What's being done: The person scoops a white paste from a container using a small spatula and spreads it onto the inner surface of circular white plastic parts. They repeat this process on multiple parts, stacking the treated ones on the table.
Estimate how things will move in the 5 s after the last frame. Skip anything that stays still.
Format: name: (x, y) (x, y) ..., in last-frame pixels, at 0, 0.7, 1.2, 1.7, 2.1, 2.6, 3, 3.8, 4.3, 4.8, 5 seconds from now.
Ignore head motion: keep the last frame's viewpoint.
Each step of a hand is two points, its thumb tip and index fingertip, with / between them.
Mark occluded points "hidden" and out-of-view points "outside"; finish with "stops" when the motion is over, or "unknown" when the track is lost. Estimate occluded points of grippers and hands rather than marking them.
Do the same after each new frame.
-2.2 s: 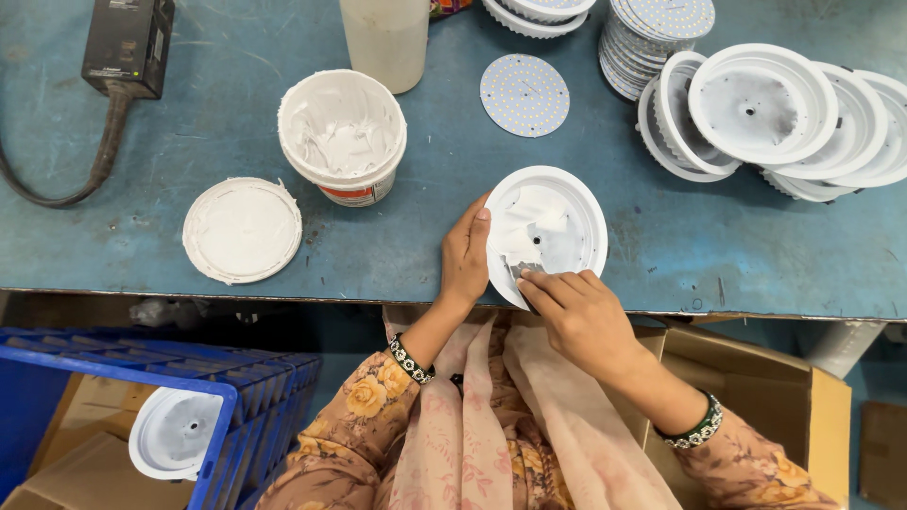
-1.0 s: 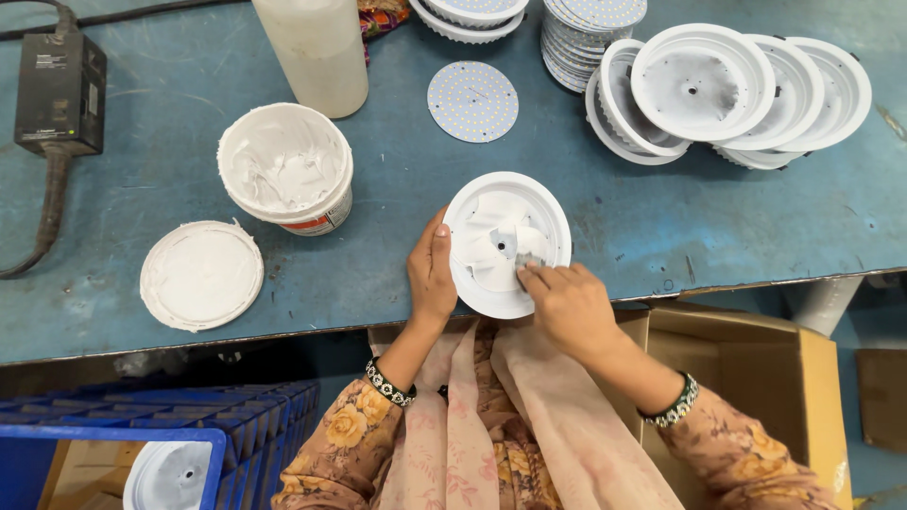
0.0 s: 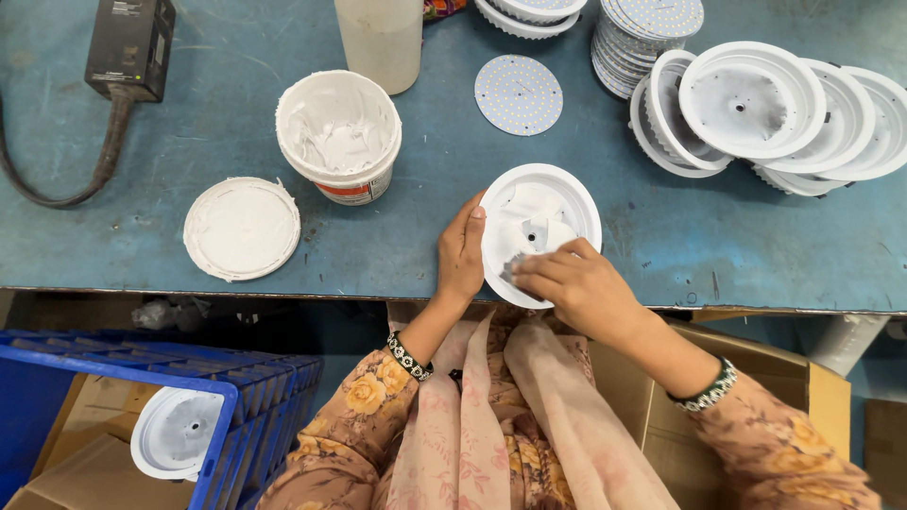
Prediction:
small flat metal spatula: (516, 266) (545, 211) (544, 207) (558, 205) (562, 253) (553, 202) (552, 260) (537, 277) (534, 279) (559, 217) (542, 252)
round white plastic lamp housing: (539, 235) (533, 234) (532, 236) (530, 236) (530, 235) (530, 235) (532, 235) (530, 237) (531, 236) (523, 225) (523, 226)
right hand: (551, 288)/(518, 277) (579, 224)/(553, 209) (568, 212)/(547, 214) (580, 218)/(561, 210) (595, 270)/(568, 255) (576, 223)/(562, 204) (571, 276)/(562, 255) (568, 306)/(548, 275) (563, 311)/(544, 279) (576, 239)/(564, 216) (547, 275)/(541, 252)

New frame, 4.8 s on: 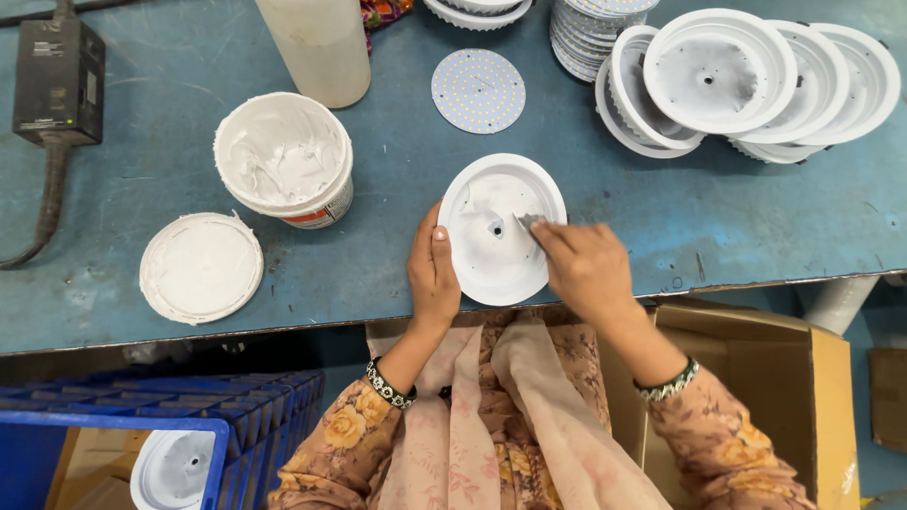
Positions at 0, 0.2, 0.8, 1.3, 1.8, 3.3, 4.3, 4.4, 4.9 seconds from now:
small flat metal spatula: (531, 224) (518, 261) (616, 243) (613, 240) (620, 245) (538, 275) (588, 221) (503, 177) (279, 145)
round white plastic lamp housing: (502, 229) (502, 229) (538, 231) stops
round LED circuit board: (478, 91) (478, 91) (478, 91) (480, 85) (524, 61) (474, 341) (463, 274) (463, 291) (414, 302)
left hand: (439, 229)/(446, 201) (438, 229)/(447, 201) (496, 222)/(471, 189) (515, 113)/(472, 41) (515, 59)/(505, 33) (436, 407)/(452, 214) (360, 237)/(454, 189) (368, 244)/(462, 206) (359, 247)/(429, 229)
right hand: (551, 244)/(536, 223) (526, 284)/(517, 261) (615, 247)/(616, 235) (617, 248)/(620, 231) (626, 252)/(628, 236) (552, 285)/(543, 265) (624, 239)/(616, 209) (537, 191)/(521, 158) (289, 144)/(284, 151)

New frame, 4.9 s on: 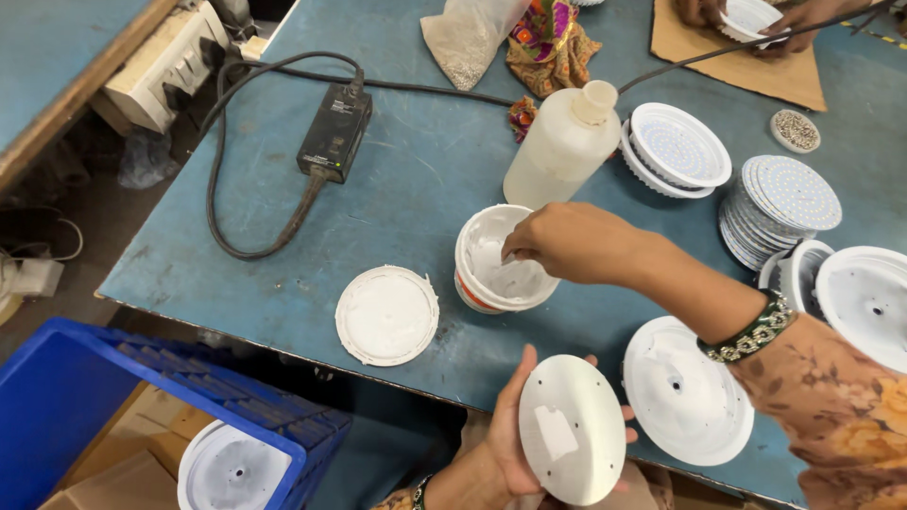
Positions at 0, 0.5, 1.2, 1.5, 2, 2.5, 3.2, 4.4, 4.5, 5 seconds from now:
small flat metal spatula: (510, 255) (527, 271) (552, 256) (501, 258) (534, 256) (525, 287) (599, 233) (615, 465) (673, 454) (679, 454)
round LED circuit board: (572, 428) (572, 420) (567, 413) (571, 425) (572, 425) (564, 420) (565, 405) (612, 428) (627, 435) (667, 457)
left hand: (521, 349)/(595, 362) (533, 349)/(602, 359) (500, 343)/(582, 348) (504, 357)/(588, 355) (519, 359)/(589, 360) (506, 359)/(579, 356) (499, 353)/(573, 342) (565, 389)/(613, 345) (593, 422)/(625, 347) (674, 503)/(655, 361)
right hand: (522, 259)/(509, 259) (529, 270)/(522, 269) (557, 254)/(535, 250) (547, 269)/(512, 256) (567, 256)/(545, 248) (549, 284)/(530, 277) (625, 231)/(609, 220) outside/(641, 486) (714, 503)/(706, 477) (718, 488)/(718, 462)

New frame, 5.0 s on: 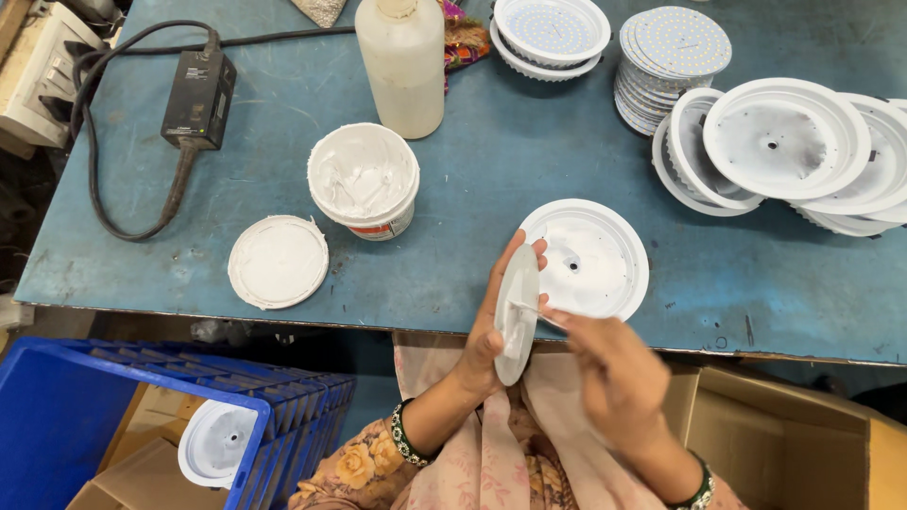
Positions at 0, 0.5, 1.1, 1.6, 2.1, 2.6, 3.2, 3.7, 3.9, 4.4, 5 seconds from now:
small flat metal spatula: (533, 309) (558, 296) (518, 313) (502, 298) (502, 308) (529, 282) (498, 304) (489, 335) (502, 347) (541, 320) (514, 355)
round LED circuit board: (516, 313) (525, 319) (513, 310) (508, 308) (501, 304) (509, 307) (502, 301) (504, 300) (503, 302) (498, 299) (493, 287)
left hand: (492, 344)/(518, 233) (512, 368)/(520, 240) (473, 329)/(509, 238) (467, 307)/(512, 239) (458, 306)/(503, 233) (477, 322)/(506, 235) (446, 287)/(506, 237) (442, 261)/(513, 240) (443, 256)/(516, 243) (431, 251)/(516, 234) (444, 275)/(481, 217)
right hand: (574, 330)/(565, 305) (575, 306)/(572, 284) (547, 344)/(535, 320) (533, 338)/(516, 307) (555, 339)/(532, 316) (547, 296)/(544, 274) (543, 339)/(519, 312) (529, 359)/(509, 347) (538, 370)/(523, 363) (590, 344)/(573, 332) (565, 376)/(540, 364)

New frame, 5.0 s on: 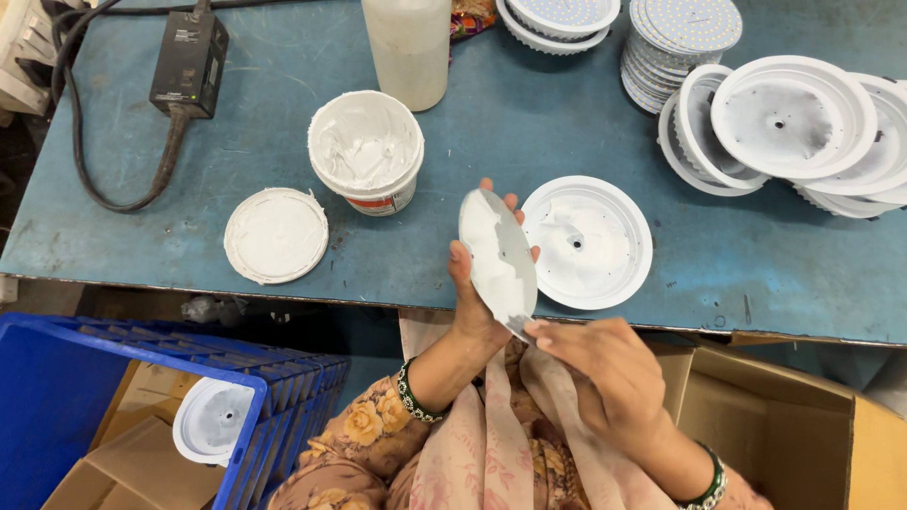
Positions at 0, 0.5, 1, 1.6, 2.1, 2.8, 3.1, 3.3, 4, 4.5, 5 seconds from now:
small flat metal spatula: (522, 327) (599, 266) (574, 266) (593, 242) (612, 250) (574, 271) (582, 256) (561, 265) (602, 261) (567, 289) (586, 261)
round LED circuit board: (499, 261) (544, 295) (557, 288) (548, 279) (554, 285) (546, 281) (545, 279) (540, 277) (544, 279) (535, 276) (527, 268)
left hand: (451, 246)/(486, 190) (491, 283)/(556, 209) (519, 282)/(573, 205) (504, 271)/(564, 205) (530, 300)/(562, 203) (522, 288)/(554, 200) (507, 278)/(557, 201) (505, 275)/(554, 199) (517, 293)/(554, 196) (512, 288)/(538, 194) (473, 242)/(546, 194)
right hand: (572, 348)/(549, 336) (624, 283)/(617, 265) (601, 310)/(584, 279) (617, 270)/(617, 246) (629, 265)/(631, 247) (599, 298)/(599, 278) (612, 279)/(608, 260) (589, 292)/(582, 273) (614, 267)/(618, 247) (578, 303)/(573, 275) (611, 288)/(609, 268)

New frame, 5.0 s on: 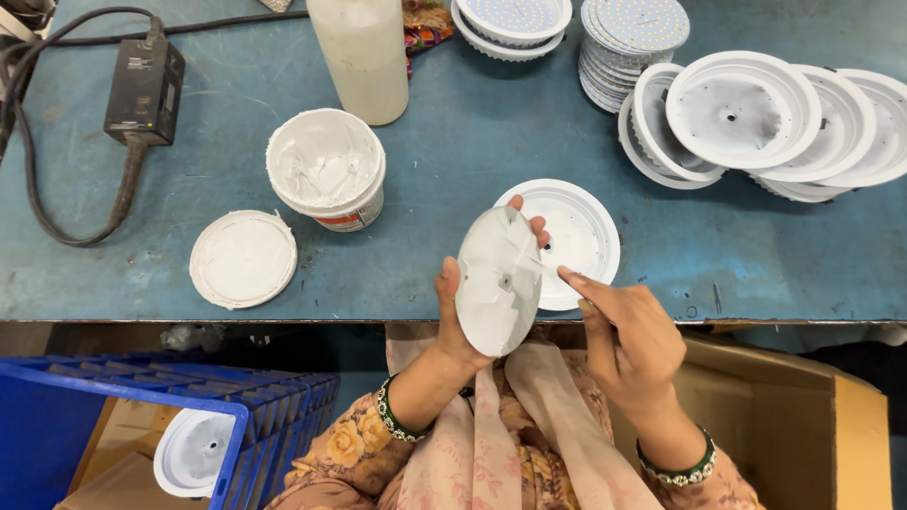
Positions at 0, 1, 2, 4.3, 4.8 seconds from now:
small flat metal spatula: (556, 271) (533, 292) (569, 290) (700, 293) (684, 284)
round LED circuit board: (499, 280) (503, 278) (493, 253) (544, 244) (544, 244)
left hand: (440, 260)/(516, 204) (444, 257)/(517, 202) (434, 218)/(507, 182) unknown
right hand: (583, 296)/(578, 278) (578, 317)/(555, 303) (593, 315)/(587, 298) (722, 303)/(718, 289) (700, 296)/(706, 288)

